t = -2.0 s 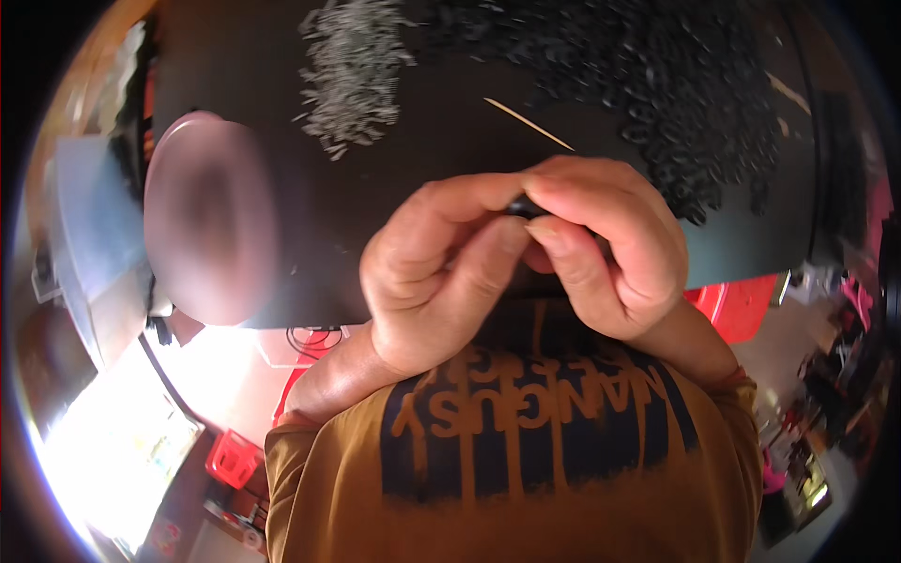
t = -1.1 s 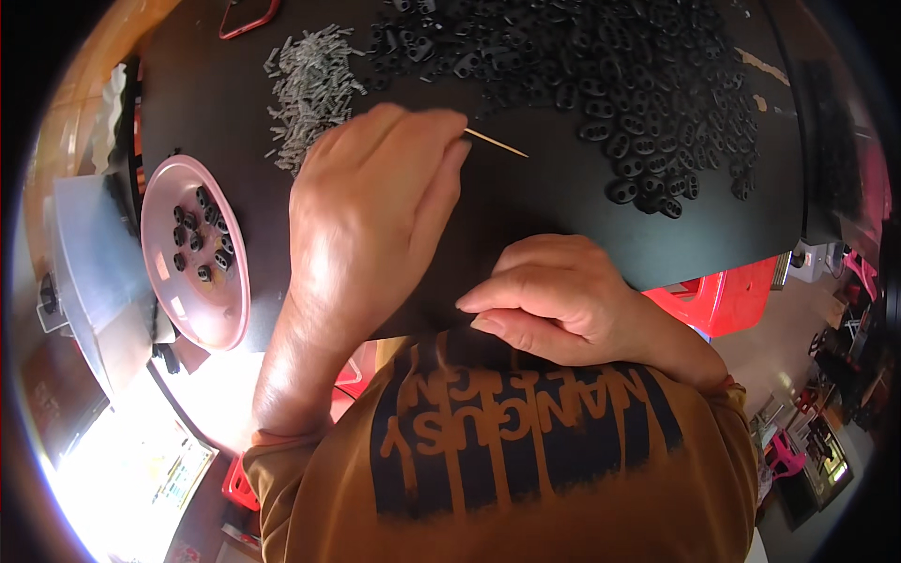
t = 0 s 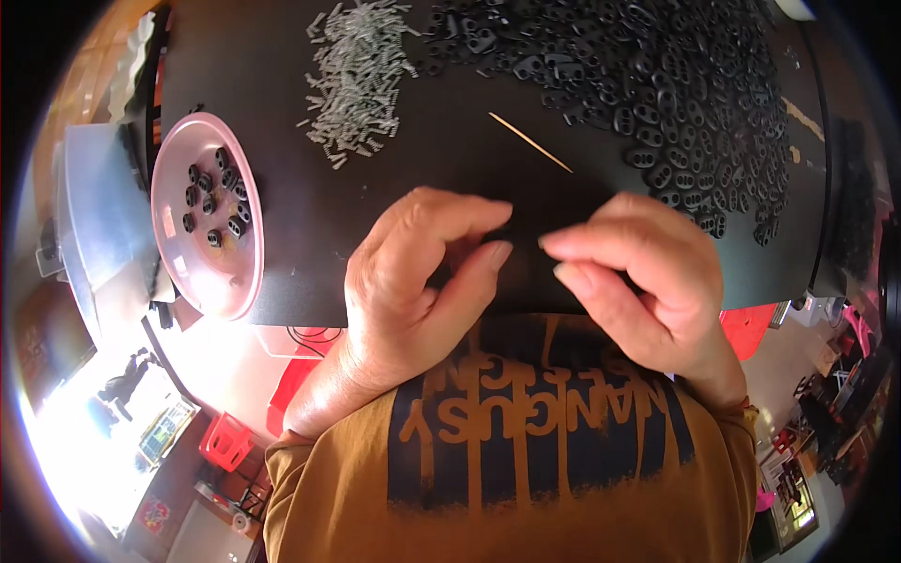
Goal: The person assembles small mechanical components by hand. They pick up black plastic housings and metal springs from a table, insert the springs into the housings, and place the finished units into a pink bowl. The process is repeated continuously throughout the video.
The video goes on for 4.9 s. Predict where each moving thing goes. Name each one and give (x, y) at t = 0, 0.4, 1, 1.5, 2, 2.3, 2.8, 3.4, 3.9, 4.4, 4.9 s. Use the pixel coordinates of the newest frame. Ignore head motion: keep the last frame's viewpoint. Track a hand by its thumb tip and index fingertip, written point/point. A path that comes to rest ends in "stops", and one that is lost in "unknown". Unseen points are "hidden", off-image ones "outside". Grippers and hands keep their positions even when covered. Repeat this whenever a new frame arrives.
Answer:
black plastic plunger insert: (503, 231) (448, 240) (444, 245) (446, 249) (416, 256) (378, 245) (394, 263) (386, 249) (438, 243) (447, 231) (456, 218)
small metal spring: hidden hidden (389, 144) (402, 167) (407, 174) (409, 174) (410, 171) (407, 179) (443, 240) (457, 231) (473, 220)
left hand: (489, 247)/(493, 210) (445, 260)/(434, 229) (433, 260)/(433, 230) (433, 263)/(431, 234) (414, 270)/(404, 240) (365, 254)/(368, 219) (390, 271)/(387, 240) (377, 255)/(375, 226) (430, 255)/(419, 241) (451, 244)/(445, 237) (442, 245)/(446, 179)
right hand: (577, 270)/(564, 246) (427, 142)/(426, 128) (419, 132)/(427, 126) (427, 153)/(430, 141) (443, 175)/(438, 169) (445, 162)/(435, 154) (448, 174)/(441, 162) (444, 177)/(436, 172) (468, 241)/(468, 241) (476, 240)/(464, 231) (499, 218)/(485, 208)

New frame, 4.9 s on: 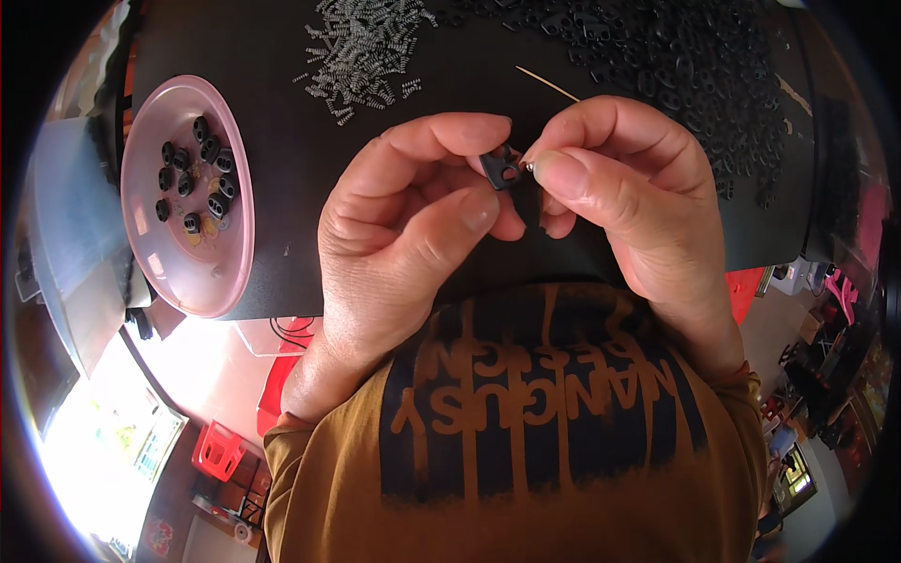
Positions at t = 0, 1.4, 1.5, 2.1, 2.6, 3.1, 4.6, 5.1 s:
small metal spring: (528, 166) (509, 160) (508, 159) (507, 164) (507, 172) hidden (520, 169) (512, 171)
left hand: (486, 198)/(486, 125) (480, 170)/(478, 137) (487, 172)/(480, 139) (481, 178)/(479, 143) (481, 193)/(478, 158) (489, 197)/(487, 164) (484, 173)/(482, 140) (484, 189)/(489, 158)

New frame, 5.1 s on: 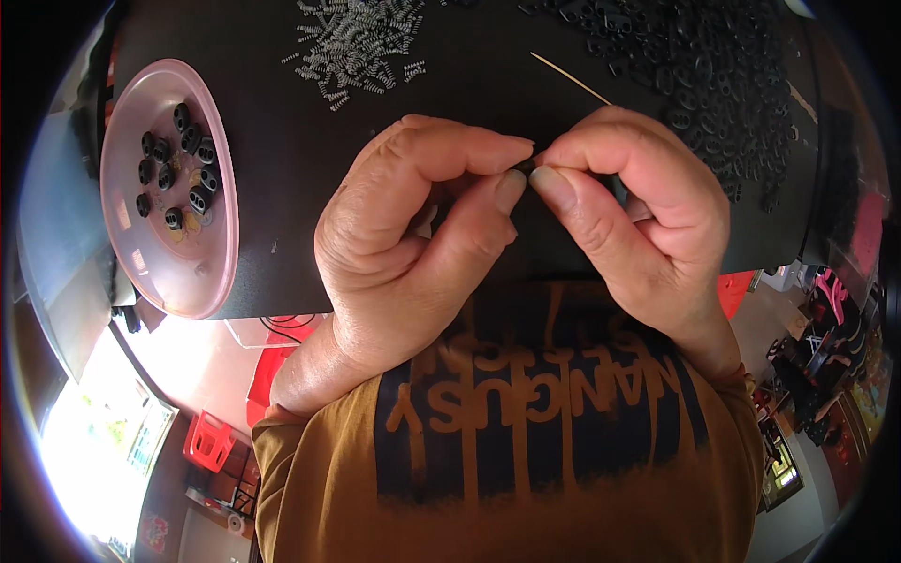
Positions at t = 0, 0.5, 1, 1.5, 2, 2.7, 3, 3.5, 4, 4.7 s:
black plastic plunger insert: (522, 167) (493, 177) (491, 165) (556, 181) (545, 159) (599, 155) (599, 156) (604, 170) (581, 154) (591, 177)
small metal spring: (529, 168) (520, 170) (511, 171) (581, 182) (573, 168) (626, 164) (618, 165) (635, 157) (626, 157) (614, 157)
black oval plastic housing: hidden hidden (669, 114) (686, 120) (710, 129) (659, 151) (647, 146) (632, 149) (612, 146) (607, 153)
left hand: (496, 186)/(505, 153) (483, 192)/(489, 161) (477, 165)/(477, 135) (536, 192)/(548, 156) (534, 168)/(534, 142) (590, 158)/(579, 128) (590, 160)/(579, 130) (595, 189)/(591, 103) (571, 185)/(569, 115) (584, 205)/(579, 108)
right hand: (551, 187)/(552, 175) (531, 210)/(551, 198) (681, 133)/(695, 132) (688, 125)/(689, 102) (712, 136)/(701, 103) (709, 163)/(664, 106) (658, 186)/(668, 126) (667, 177)/(644, 131) (647, 173)/(636, 126) (642, 185)/(619, 121)

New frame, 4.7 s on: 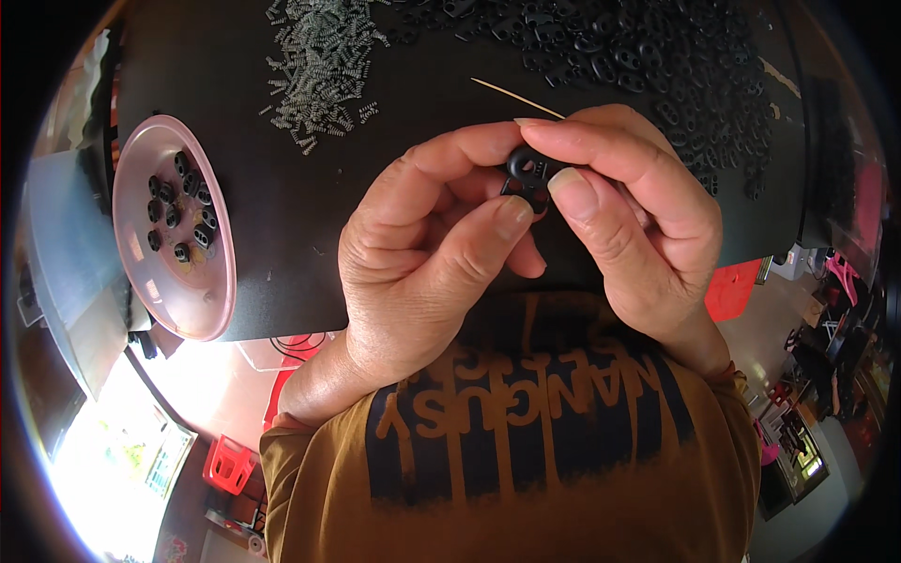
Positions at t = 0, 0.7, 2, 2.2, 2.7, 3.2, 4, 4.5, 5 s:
black plastic plunger insert: (522, 191) (536, 189) (518, 199) (451, 227) hidden hidden hidden hidden hidden
black oval plastic housing: (532, 166) (544, 161) (522, 188) (451, 211) hidden hidden hidden hidden hidden
black plastic plunger insert: hidden hidden hidden hidden hidden hidden (497, 179) (426, 238) (428, 241)
left hand: (515, 219)/(506, 127) (522, 227)/(519, 116) (505, 222)/(496, 164) (413, 252)/(392, 184) (260, 234)/(229, 200) (551, 81)/(557, 66) (451, 205)/(461, 173) (415, 252)/(406, 226) (419, 255)/(407, 232)
right hand: (570, 192)/(537, 134) (571, 207)/(540, 117) (557, 217)/(521, 145) (557, 239)/(559, 150) (494, 347)/(540, 316) (534, 324)/(585, 307) (546, 198)/(555, 175) (415, 128)/(402, 107) (416, 119)/(428, 114)

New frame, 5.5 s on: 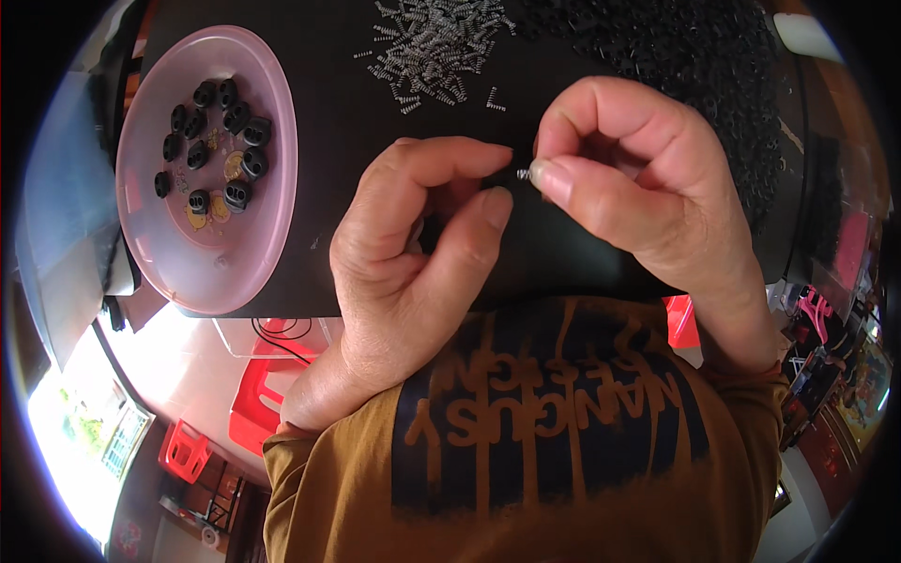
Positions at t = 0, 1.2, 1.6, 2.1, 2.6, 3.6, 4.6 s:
black plastic plunger insert: (501, 177) (554, 173) (548, 175) (546, 177) (546, 173) (564, 183) (523, 190)
small metal spring: (525, 175) (586, 183) (574, 185) (568, 185) (575, 186) (588, 191) (540, 195)
left hand: (494, 209)/(496, 174) (546, 195)/(537, 144) (544, 198)/(533, 150) (538, 193)/(528, 157) (537, 195)/(534, 161) (552, 211)/(539, 151) (509, 202)/(511, 166)
right hand: (549, 178)/(560, 179) (621, 191)/(585, 174) (607, 193)/(579, 180) (593, 194)/(577, 182) (583, 186)/(581, 179) (594, 204)/(601, 167) (619, 246)/(627, 222)

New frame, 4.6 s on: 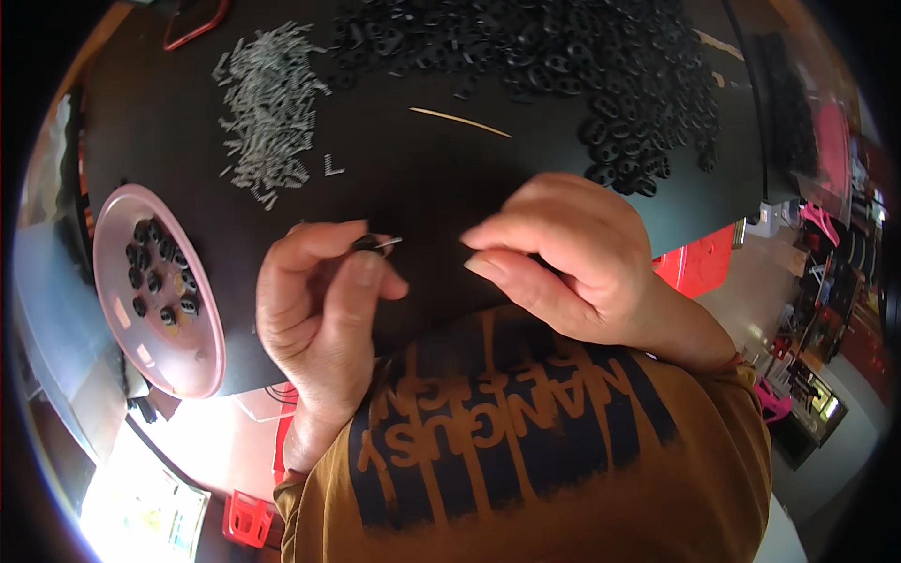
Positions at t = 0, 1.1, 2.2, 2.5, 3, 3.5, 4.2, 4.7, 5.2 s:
black plastic plunger insert: (370, 245) (372, 238) (414, 217) (420, 227) (421, 220) (442, 219) (448, 224) (454, 230) (456, 231)
small metal spring: (389, 242) (392, 234) (436, 217) (438, 218) (436, 212) (445, 208) (456, 201) (460, 203) hidden
black oval plastic housing: hidden (578, 127) (446, 196) (461, 191) (446, 189) (446, 199) (454, 202) (459, 204) (458, 212)
left hand: (363, 260)/(347, 231) (372, 254)/(354, 224) (401, 233)/(399, 202) (392, 228)/(398, 207) (407, 223)/(398, 202) (425, 242)/(414, 175) (440, 269)/(420, 174) (444, 270)/(425, 172) (457, 287)/(442, 200)
right hand: (488, 263)/(483, 237) (592, 130)/(601, 115) (490, 191)/(464, 173) (499, 165)/(470, 154) (481, 201)/(473, 172) (485, 205)/(461, 173) (475, 253)/(451, 174) (484, 253)/(454, 174) (483, 248)/(452, 185)

